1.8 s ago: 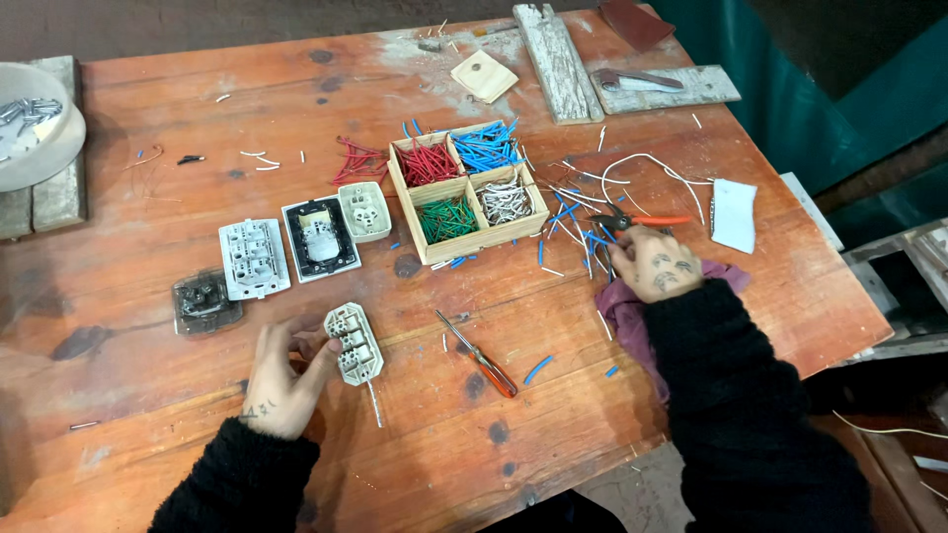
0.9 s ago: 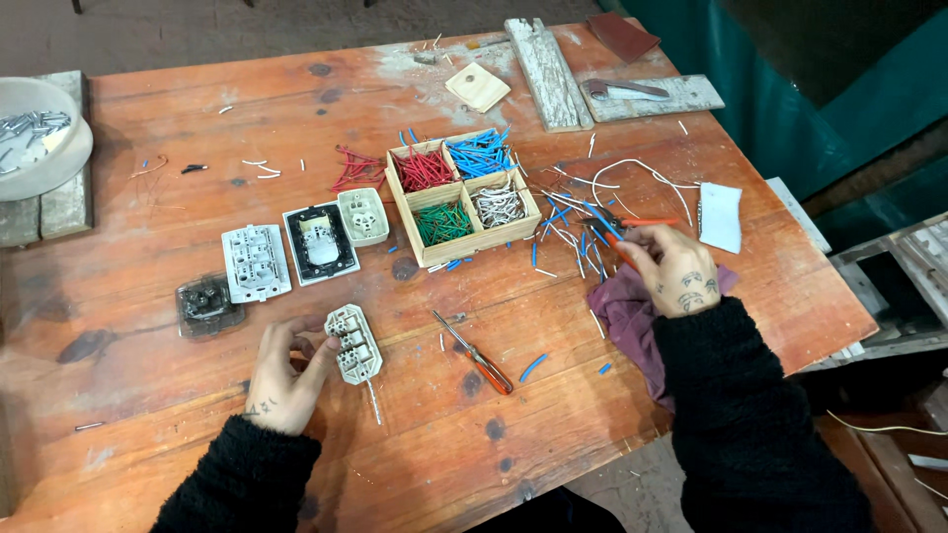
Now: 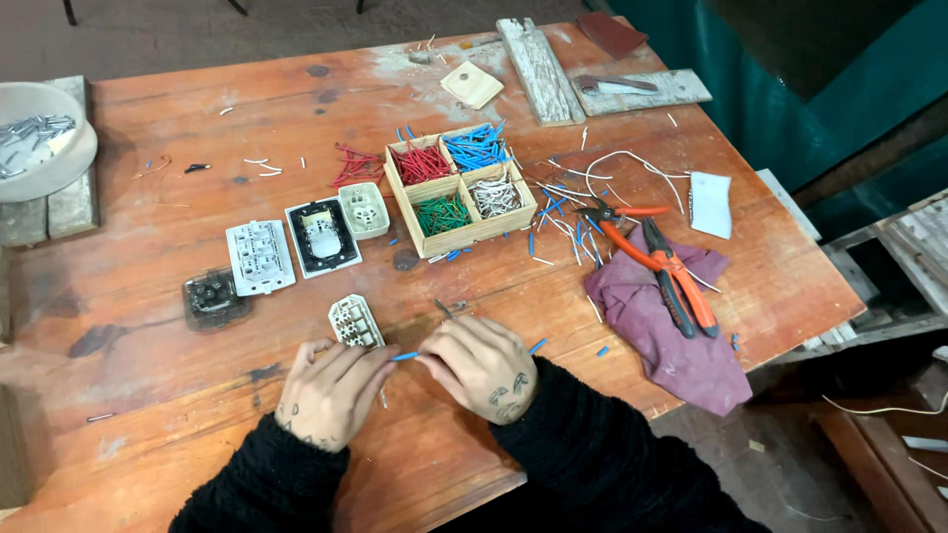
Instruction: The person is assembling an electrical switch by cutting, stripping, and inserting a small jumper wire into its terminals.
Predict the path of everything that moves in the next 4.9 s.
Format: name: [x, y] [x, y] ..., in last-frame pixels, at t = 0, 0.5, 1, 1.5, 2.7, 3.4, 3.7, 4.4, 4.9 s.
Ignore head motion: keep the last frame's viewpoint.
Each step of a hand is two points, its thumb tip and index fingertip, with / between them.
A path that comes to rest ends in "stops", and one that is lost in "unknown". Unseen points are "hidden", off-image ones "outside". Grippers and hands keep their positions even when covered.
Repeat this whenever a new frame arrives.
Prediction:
short blue jumper wire: [404, 357] [384, 350] [365, 344] [337, 341] [366, 336] [341, 324] [348, 332] [357, 332] [358, 336]
orange-handled wire cutters: [615, 221] [615, 221] [641, 199] [655, 174] [460, 267] [402, 320] [397, 334] [409, 337] [411, 339]
left hand: [392, 360]/[394, 347] [385, 366]/[385, 349] [368, 355]/[374, 338] [345, 342]/[350, 337] [364, 345]/[381, 336] [340, 334]/[347, 316] [349, 339]/[353, 327] [350, 341]/[360, 331] [348, 344]/[362, 333]
right hand: [418, 355]/[427, 355] [598, 266]/[617, 211] [650, 227]/[644, 191] [639, 195]/[614, 179] [458, 277]/[434, 264] [399, 343]/[392, 294] [388, 356]/[378, 303] [402, 356]/[393, 314] [401, 357]/[397, 317]

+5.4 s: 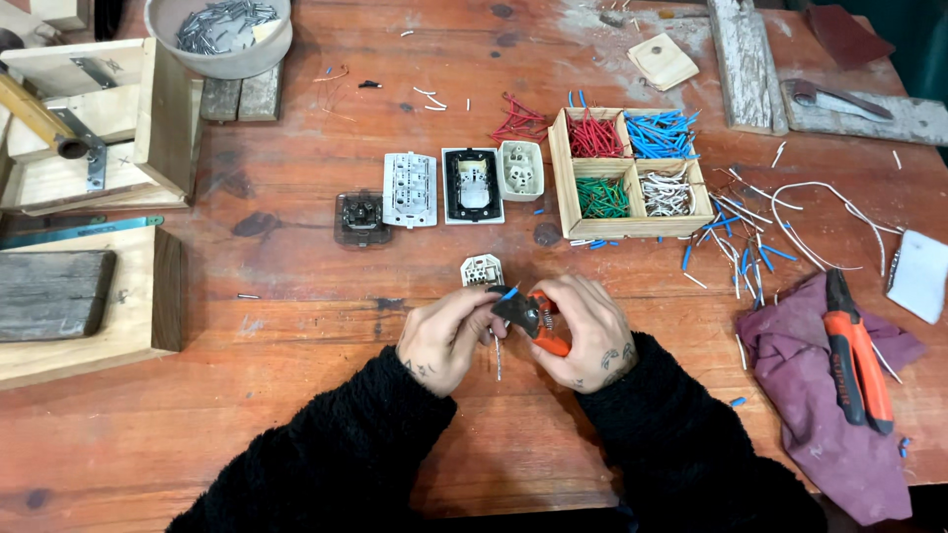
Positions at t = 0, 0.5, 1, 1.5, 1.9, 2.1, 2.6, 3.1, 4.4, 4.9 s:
short blue jumper wire: [502, 302] [506, 305] [504, 302] [504, 311] [496, 347] [506, 318] [506, 309] [504, 322] [498, 313] [506, 326]
orange-handled wire cutters: [539, 320] [545, 323] [543, 320] [547, 326] [546, 348] [551, 333] [546, 328] [552, 346] [537, 341] [548, 342]
left hand: [494, 308]/[506, 297] [490, 309]/[511, 308] [503, 322]/[506, 308] [497, 320]/[509, 334] [498, 343]/[502, 380] [499, 328]/[506, 359] [493, 320]/[507, 313] [497, 331]/[512, 341] [495, 329]/[482, 349] [513, 349]/[502, 364]
right hand: [525, 329]/[532, 290] [531, 328]/[540, 293] [529, 332]/[541, 294] [531, 336]/[537, 301] [531, 352]/[531, 316] [536, 335]/[542, 307] [533, 337]/[540, 303] [526, 364]/[522, 319] [527, 355]/[523, 308] [527, 353]/[524, 309]

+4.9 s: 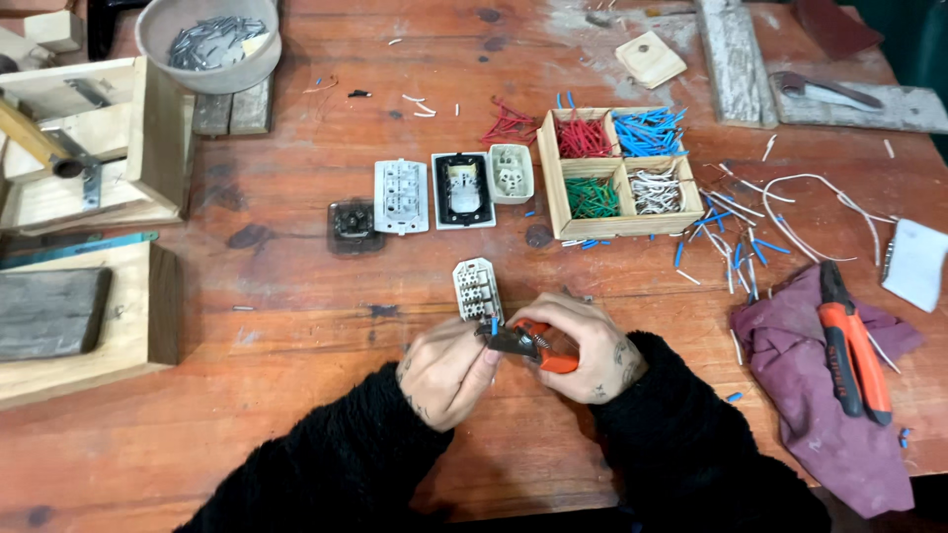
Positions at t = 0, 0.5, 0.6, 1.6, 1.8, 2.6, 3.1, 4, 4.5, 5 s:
short blue jumper wire: [493, 330] [484, 307] [485, 308] [491, 318] [491, 319] [493, 321] [493, 313] stops
orange-handled wire cutters: [538, 345] [552, 316] [551, 318] [527, 340] [528, 338] [528, 336] stops
left hand: [499, 353]/[492, 369] [476, 316]/[496, 300] [478, 318]/[494, 301] [489, 331]/[484, 329] [485, 329]/[485, 330] [485, 331]/[489, 327] [486, 325]/[490, 314] [490, 319]/[497, 302] stops
right hand: [517, 357]/[513, 313] [529, 337]/[533, 289] [527, 338]/[530, 290] [523, 363]/[511, 312] [520, 363]/[517, 312] [518, 338]/[527, 305] [519, 342]/[523, 300] [519, 336]/[529, 298] [507, 337]/[522, 298] [517, 338]/[527, 300]

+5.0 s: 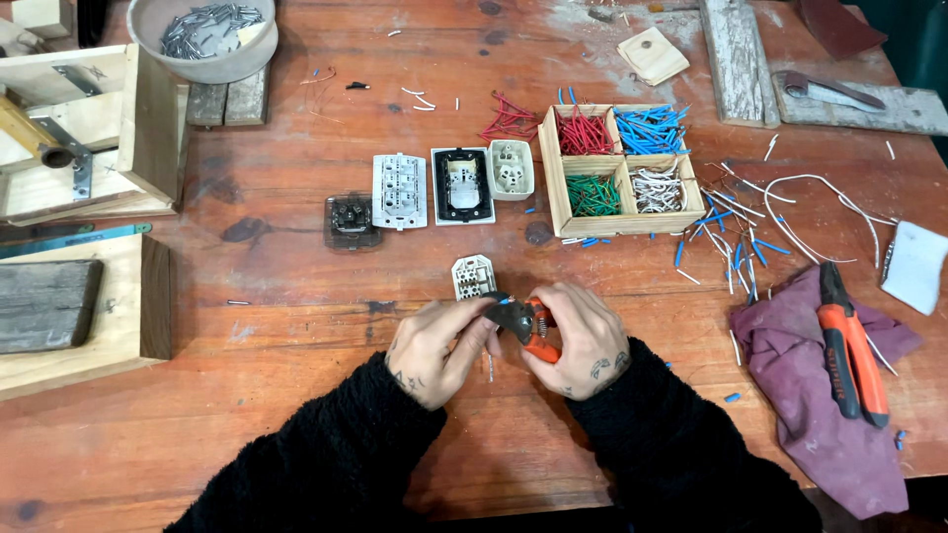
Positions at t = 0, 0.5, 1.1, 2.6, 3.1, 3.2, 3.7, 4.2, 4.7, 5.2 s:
short blue jumper wire: [499, 303] [501, 307] [501, 310] [493, 309] [491, 306] [493, 316] [491, 347] [491, 363] [437, 308] [497, 286]
orange-handled wire cutters: [532, 326] [536, 329] [533, 331] [528, 338] [523, 345] [527, 353] [534, 373] [562, 370] [737, 283] [613, 285]
left hand: [488, 320]/[500, 301] [495, 325]/[512, 309] [496, 329]/[506, 311] [482, 320]/[488, 320] [481, 315]/[477, 349] [485, 326]/[476, 358] [495, 368]/[482, 380] [490, 412]/[469, 408] [423, 319]/[435, 335] [495, 297]/[511, 274]
right hand: [517, 335]/[528, 296] [528, 337]/[531, 300] [515, 345]/[526, 301] [506, 359]/[512, 308] [489, 377]/[489, 332] [492, 375]/[495, 326] [514, 397]/[517, 318] [574, 354]/[570, 253] [705, 293]/[722, 245] [572, 314]/[570, 256]

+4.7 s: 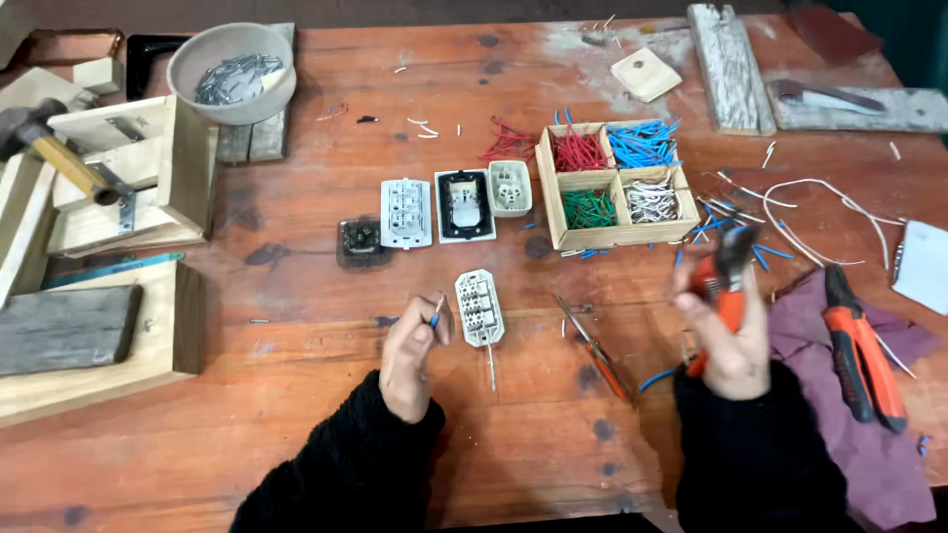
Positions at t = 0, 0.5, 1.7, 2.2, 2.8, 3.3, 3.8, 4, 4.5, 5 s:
short blue jumper wire: [436, 317] [494, 296] [459, 337] [474, 320] [490, 304] [523, 336] [532, 335] [532, 336] [534, 341] [500, 301]
orange-handled wire cutters: [724, 284] [604, 291] [548, 340] [588, 312] [578, 313] [574, 338] [582, 347] [587, 340] [600, 321] [595, 315]
left hand: [420, 326]/[436, 343] [492, 307]/[508, 284] [489, 311]/[502, 304] [314, 283]/[320, 279] [485, 305]/[511, 291] [521, 344]/[525, 323] [513, 342]/[514, 342] [514, 341]/[515, 344] [517, 342]/[523, 361] [491, 318]/[505, 297]
right hand: [693, 296]/[708, 249] [566, 321]/[563, 266] [525, 361]/[522, 309] [557, 325]/[563, 274] [552, 327]/[560, 282] [538, 345]/[554, 312] [557, 337]/[555, 326] [560, 329]/[555, 317] [562, 326]/[564, 304] [564, 325]/[564, 295]

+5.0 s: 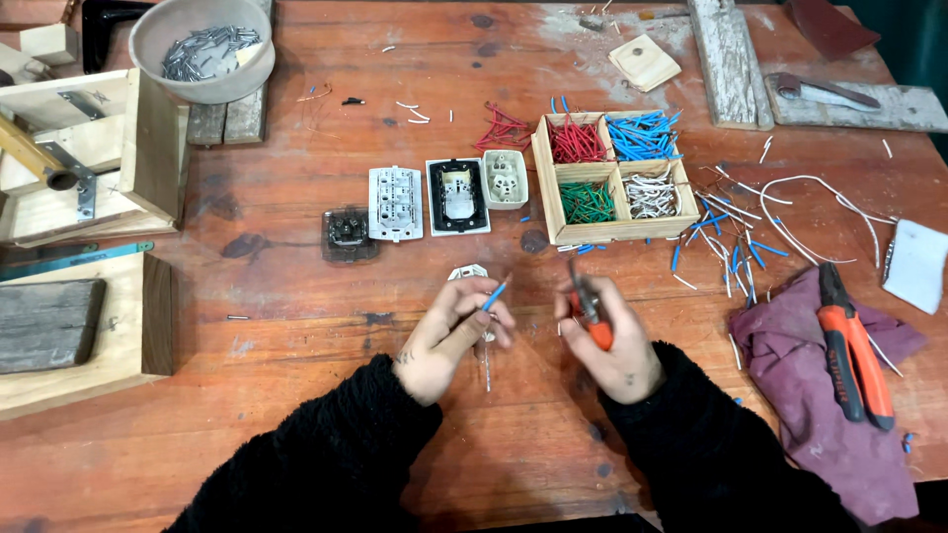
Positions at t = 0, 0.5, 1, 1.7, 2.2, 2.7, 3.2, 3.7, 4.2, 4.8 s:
short blue jumper wire: [493, 298] [486, 290] [523, 327] [524, 331] [522, 330] [525, 332] [525, 332] [528, 338] [525, 329] [526, 351]
orange-handled wire cutters: [591, 312] [600, 320] [555, 349] [555, 350] [552, 353] [553, 355] [552, 354] [557, 360] [552, 351] [557, 367]
left hand: [484, 315]/[498, 293] [483, 308]/[498, 289] [512, 338]/[510, 323] [515, 344]/[514, 334] [513, 342]/[507, 336] [514, 345]/[507, 344] [516, 346]/[510, 354] [518, 347]/[522, 370] [516, 349]/[505, 345] [515, 356]/[521, 379]
right hand: [559, 322]/[560, 291] [570, 321]/[574, 286] [533, 351]/[533, 311] [534, 358]/[535, 323] [530, 361]/[533, 327] [530, 359]/[532, 329] [530, 359]/[531, 326] [534, 360]/[533, 331] [547, 354]/[539, 323] [532, 364]/[535, 344]

